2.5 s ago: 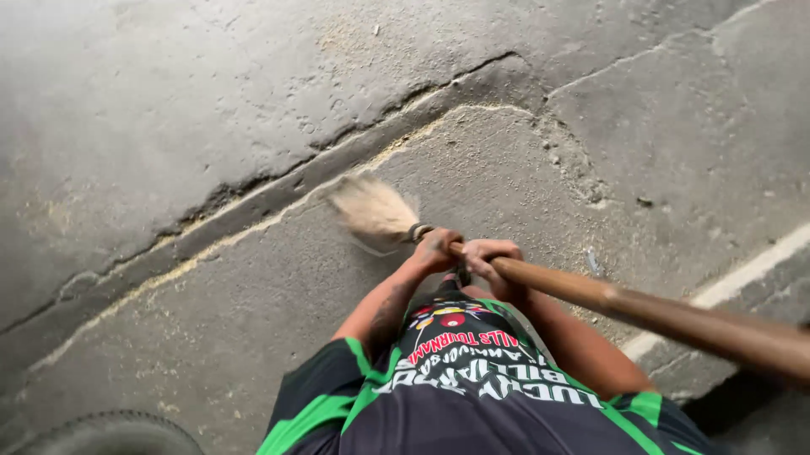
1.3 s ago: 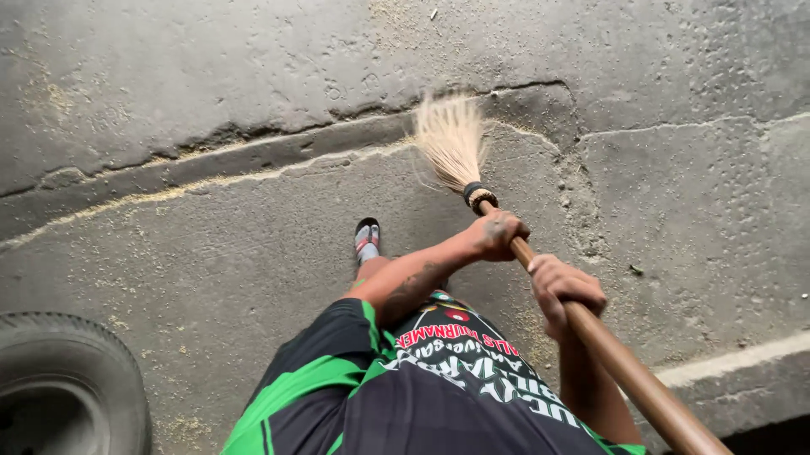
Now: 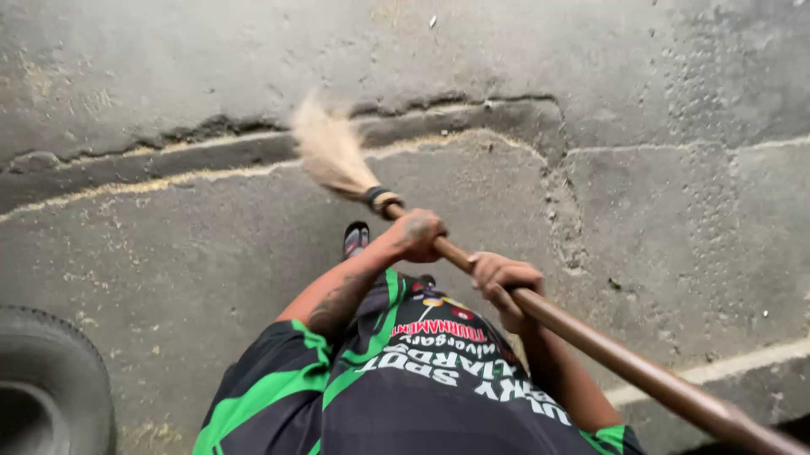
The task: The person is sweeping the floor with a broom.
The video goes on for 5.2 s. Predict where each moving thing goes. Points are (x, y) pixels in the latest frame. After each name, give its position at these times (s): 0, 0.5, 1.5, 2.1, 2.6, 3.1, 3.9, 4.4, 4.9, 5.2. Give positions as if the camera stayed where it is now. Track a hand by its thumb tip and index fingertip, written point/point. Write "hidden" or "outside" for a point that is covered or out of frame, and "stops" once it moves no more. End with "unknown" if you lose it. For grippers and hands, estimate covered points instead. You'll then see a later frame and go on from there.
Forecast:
straw broom with long wooden handle: (458, 258) (453, 208) (379, 169) (446, 141) (459, 132) (570, 101) (467, 76) outside outside outside
left hand: (439, 251)/(436, 246) (437, 224)/(432, 218) (383, 176)/(379, 174) (454, 169)/(453, 160) (444, 141)/(436, 144) (550, 128)/(550, 119) (458, 102)/(455, 100) (446, 8)/(444, 1) (356, 6)/(355, 5) outside
right hand: (488, 289)/(490, 298) (481, 185)/(470, 201) (382, 144)/(390, 167) (440, 140)/(447, 154) (484, 115)/(489, 129) (607, 79)/(595, 100) (481, 39)/(480, 48) outside outside outside

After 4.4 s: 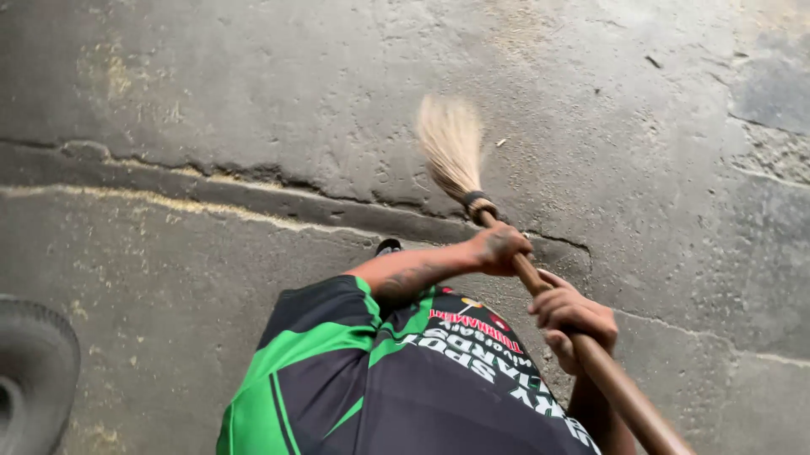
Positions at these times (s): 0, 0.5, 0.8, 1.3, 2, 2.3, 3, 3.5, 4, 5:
straw broom with long wooden handle: (530, 277) (453, 229) (494, 207) (374, 232) (219, 205) (150, 233) (209, 228) (306, 197) (232, 214) (84, 217)
left hand: (518, 270)/(518, 262) (438, 224)/(437, 222) (486, 210)/(483, 200) (367, 230)/(359, 231) (273, 209)/(270, 205) (199, 236)/(196, 237) (252, 231)/(246, 227) (336, 208)/(329, 201) (250, 226)/(246, 224) (99, 250)/(97, 259)
right hand: (551, 325)/(549, 323) (488, 236)/(489, 253) (512, 221)/(516, 231) (394, 236)/(404, 243) (78, 209)/(124, 220) (68, 238)/(108, 239) (134, 239)/(178, 240) (246, 205)/(281, 217) (202, 197)/(223, 207) outside

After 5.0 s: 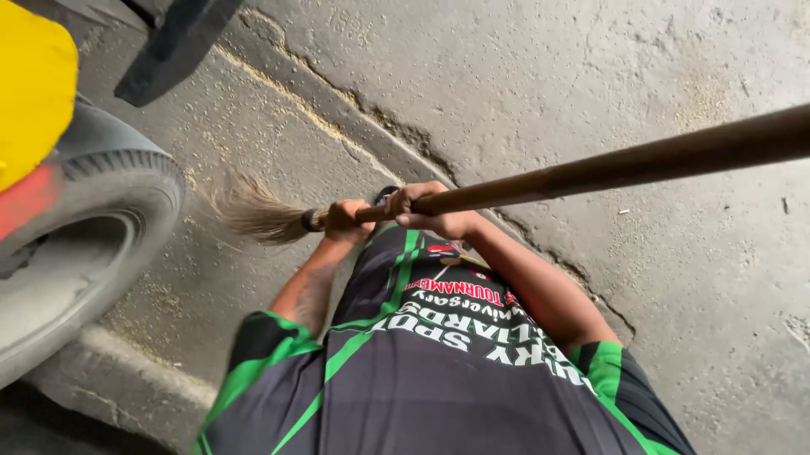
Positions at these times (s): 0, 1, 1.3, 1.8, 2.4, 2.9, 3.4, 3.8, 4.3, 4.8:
straw broom with long wooden handle: (430, 205) (467, 217) (558, 249) (546, 288) (647, 324) (544, 269) (568, 195) (671, 176) (548, 135) (647, 137)
left hand: (374, 208)/(366, 214) (438, 221)/(431, 214) (535, 244)/(531, 237) (509, 264)/(502, 261) (609, 305)/(612, 299) (509, 244)/(500, 243) (533, 196)/(535, 189) (619, 187)/(618, 181) (497, 125)/(487, 117) (602, 153)/(599, 145)
right hand: (400, 221)/(414, 222) (535, 227)/(528, 244) (603, 276)/(594, 290) (630, 346)/(614, 349) (692, 377)/(684, 385) (621, 321)/(603, 323) (624, 197)/(614, 199) (778, 167)/(734, 182) (586, 83)/(580, 102) (732, 129)/(705, 147)

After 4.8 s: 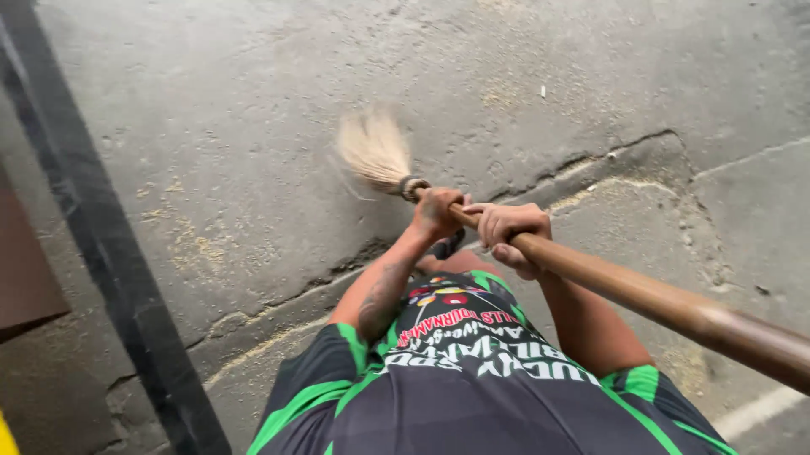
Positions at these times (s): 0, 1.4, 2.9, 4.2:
straw broom with long wooden handle: (468, 217) (489, 146) (341, 61) outside
left hand: (465, 212)/(457, 210) (488, 149)/(477, 148) (315, 110)/(309, 117) (355, 25)/(347, 31)
right hand: (490, 246)/(496, 249) (507, 170)/(521, 167) (278, 12)/(295, 24) outside

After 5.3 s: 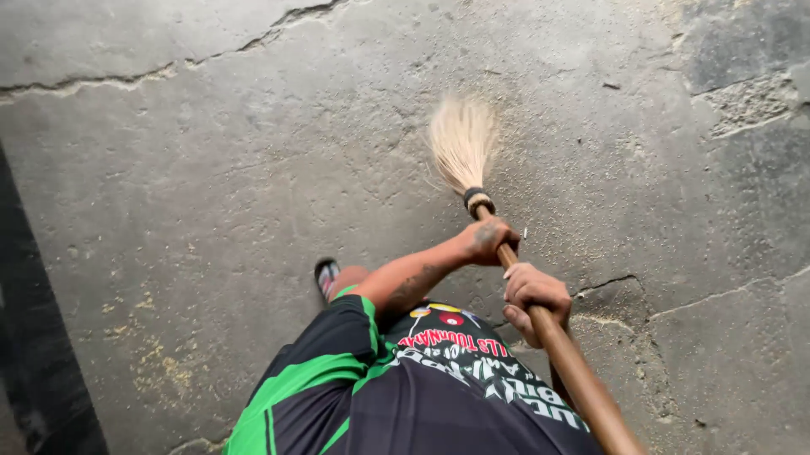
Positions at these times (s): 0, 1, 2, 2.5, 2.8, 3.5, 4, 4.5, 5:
straw broom with long wooden handle: (509, 258) (374, 221) (217, 225) (315, 175) (439, 169) (257, 100) (318, 73) (301, 10) (157, 35)
left hand: (506, 260)/(506, 253) (383, 227)/(380, 222) (231, 238)/(228, 245) (319, 193)/(315, 193) (439, 186)/(442, 182) (268, 115)/(261, 125) (342, 111)/(341, 105) (332, 49)/(332, 44) (172, 67)/(166, 68)
right hand: (503, 306)/(516, 308) (357, 221)/(358, 235) (206, 184)/(225, 195) (318, 150)/(317, 160) (440, 152)/(439, 161) (259, 70)/(267, 75) (279, 31)/(279, 35) outside outside

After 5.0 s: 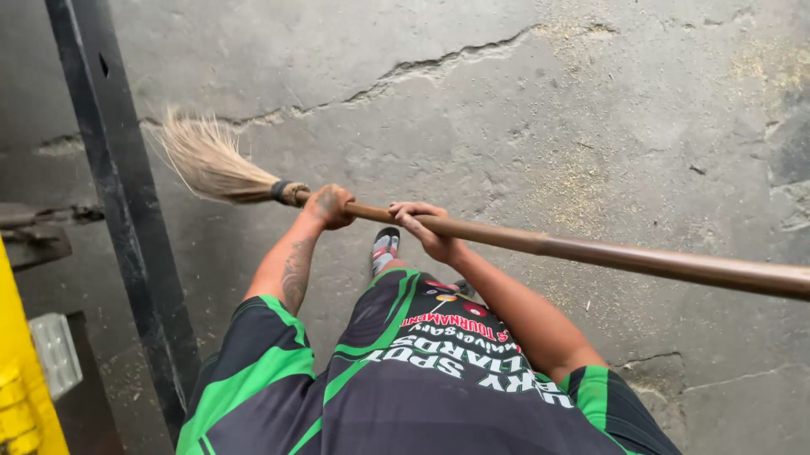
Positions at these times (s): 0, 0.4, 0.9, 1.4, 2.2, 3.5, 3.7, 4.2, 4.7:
straw broom with long wooden handle: (372, 214) (508, 243) (574, 200) (537, 162) (520, 102) (483, 35) (425, 2) (529, 26) (666, 10)
left hand: (355, 211)/(349, 210) (485, 243)/(487, 234) (545, 198)/(543, 192) (498, 170)/(495, 167) (505, 116)/(499, 115) (473, 69)/(470, 60) (408, 26)/(399, 30) (500, 62)/(503, 56) (623, 50)/(621, 45)
right hand: (406, 220)/(401, 221) (530, 252)/(525, 248) (624, 224)/(621, 227) (605, 156)/(597, 165) (569, 78)/(565, 94) (500, 27)/(515, 24) outside outside outside

